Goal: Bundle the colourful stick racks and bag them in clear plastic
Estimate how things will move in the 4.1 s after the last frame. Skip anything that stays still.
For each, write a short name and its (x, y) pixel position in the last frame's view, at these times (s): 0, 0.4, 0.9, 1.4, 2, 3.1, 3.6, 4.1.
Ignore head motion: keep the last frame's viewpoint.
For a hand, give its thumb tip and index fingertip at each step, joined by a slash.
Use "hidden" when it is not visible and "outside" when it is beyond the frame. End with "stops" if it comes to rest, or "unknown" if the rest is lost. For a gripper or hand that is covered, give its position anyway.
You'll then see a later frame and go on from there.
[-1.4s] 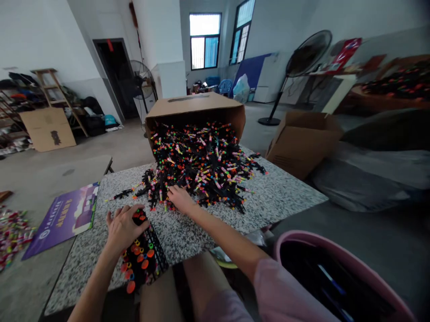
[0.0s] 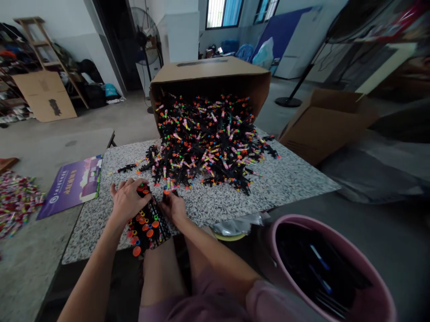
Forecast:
black stick rack with colourful tips: (167, 200) (157, 205) hidden hidden hidden hidden hidden hidden
black stick rack with colourful tips: (176, 197) (176, 197) (175, 199) (174, 232) (159, 206) hidden hidden hidden
black stick rack with colourful tips: hidden hidden hidden hidden hidden (174, 193) (165, 204) (158, 205)
left hand: (149, 193)/(148, 185) (149, 191)/(148, 184) (148, 187)/(148, 185) (147, 184)/(147, 184) (148, 184)/(148, 183) (152, 184)/(152, 188) stops
right hand: (162, 204)/(164, 201) (157, 205)/(158, 202) (171, 194)/(164, 194) (177, 208)/(177, 214) (158, 210)/(157, 202) (167, 193)/(166, 193) (161, 212)/(162, 205) (160, 210)/(159, 202)

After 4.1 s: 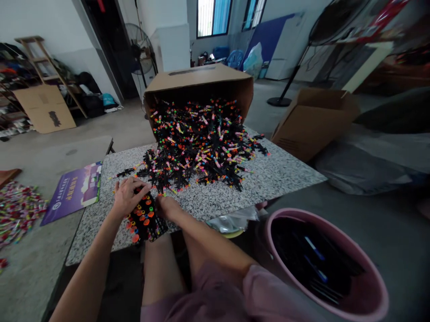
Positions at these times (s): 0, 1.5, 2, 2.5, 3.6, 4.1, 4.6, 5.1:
black stick rack with colourful tips: hidden (185, 183) (185, 183) (185, 183) (185, 183) (184, 185) (172, 207) (159, 215)
right hand: (158, 211)/(157, 204) (238, 247)/(233, 245) (213, 248)/(210, 245) (183, 214)/(184, 210) (160, 216)/(157, 210) (191, 189)/(191, 187) (161, 219)/(165, 216) (164, 222)/(161, 216)

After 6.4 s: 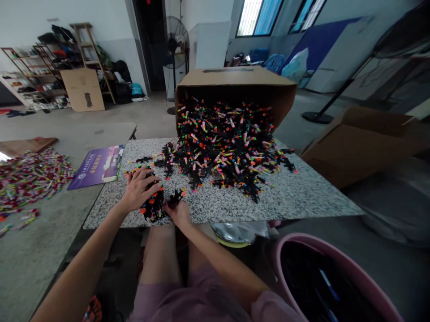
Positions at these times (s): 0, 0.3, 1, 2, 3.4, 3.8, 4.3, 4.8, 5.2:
bundle of black stick racks with colourful tips: (151, 198) (153, 197) (151, 198) (151, 195) (152, 191) stops
clear plastic bag: hidden hidden hidden hidden (239, 228) (241, 226) (239, 225) (253, 229) (245, 227)
left hand: (160, 184)/(161, 182) (156, 179)/(162, 181) (151, 181)/(160, 180) (153, 203)/(163, 188) (161, 201)/(166, 182) stops
right hand: (163, 208)/(166, 208) (169, 205)/(170, 201) (165, 209)/(165, 204) (185, 180)/(181, 182) (238, 240)/(230, 232) (240, 238)/(233, 238) (229, 235)/(231, 233) (259, 252)/(250, 242) (243, 240)/(238, 239)

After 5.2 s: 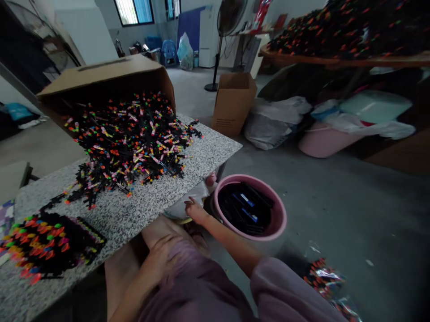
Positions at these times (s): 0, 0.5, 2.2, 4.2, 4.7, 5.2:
bundle of black stick racks with colourful tips: (54, 245) (54, 245) (54, 245) outside outside outside
clear plastic bag: (187, 203) (186, 206) (154, 192) outside outside (75, 296)
left hand: (179, 255)/(184, 239) (189, 223)/(184, 216) (136, 232)/(134, 232) (53, 283)/(67, 273) unknown
right hand: (190, 214)/(187, 216) (191, 233)/(191, 235) (181, 185)/(182, 187) (89, 246)/(103, 239) (102, 254)/(111, 256) unknown

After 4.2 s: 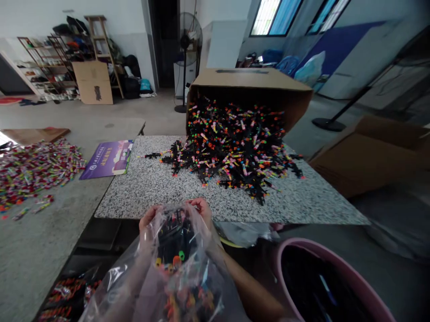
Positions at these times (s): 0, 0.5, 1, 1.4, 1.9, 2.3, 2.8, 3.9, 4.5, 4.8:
bundle of black stick racks with colourful tips: (180, 264) (181, 278) (182, 274) (188, 281) (193, 294) (202, 282) (194, 308) (169, 122) (150, 95) (178, 142)
clear plastic bag: (168, 264) (167, 277) (161, 229) (163, 233) (165, 246) (189, 216) (174, 265) (173, 127) (154, 98) (181, 143)
right hand: (185, 205)/(191, 206) (190, 217)/(192, 223) unknown

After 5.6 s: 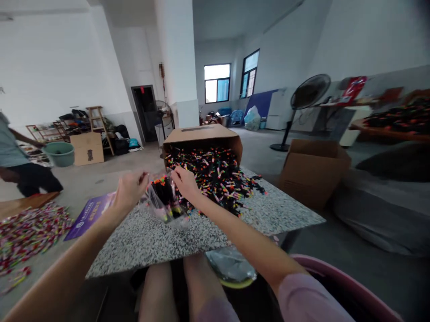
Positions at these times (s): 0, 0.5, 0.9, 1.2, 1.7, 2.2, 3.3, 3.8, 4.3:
bundle of black stick racks with colourful tips: (163, 197) (166, 224) (163, 223) (165, 223) (166, 222) (164, 221) (162, 218) (157, 220) (159, 214)
clear plastic bag: (164, 199) (167, 226) (164, 222) (164, 221) (165, 220) (164, 219) (161, 217) (158, 218) (159, 212)
left hand: (149, 175)/(150, 178) (163, 230)/(164, 228) (163, 228)/(172, 228) (170, 225)/(176, 212) (170, 222)/(172, 217) (166, 224)/(174, 214) (153, 231)/(153, 224) (145, 232)/(146, 225) (164, 215)/(166, 209)
right hand: (173, 172)/(177, 181) (189, 234)/(187, 234) (176, 238)/(175, 235) (177, 232)/(177, 231) (179, 229)/(178, 229) (174, 226)/(173, 225) (154, 263)/(153, 259) (153, 265)/(151, 244) (163, 237)/(166, 233)

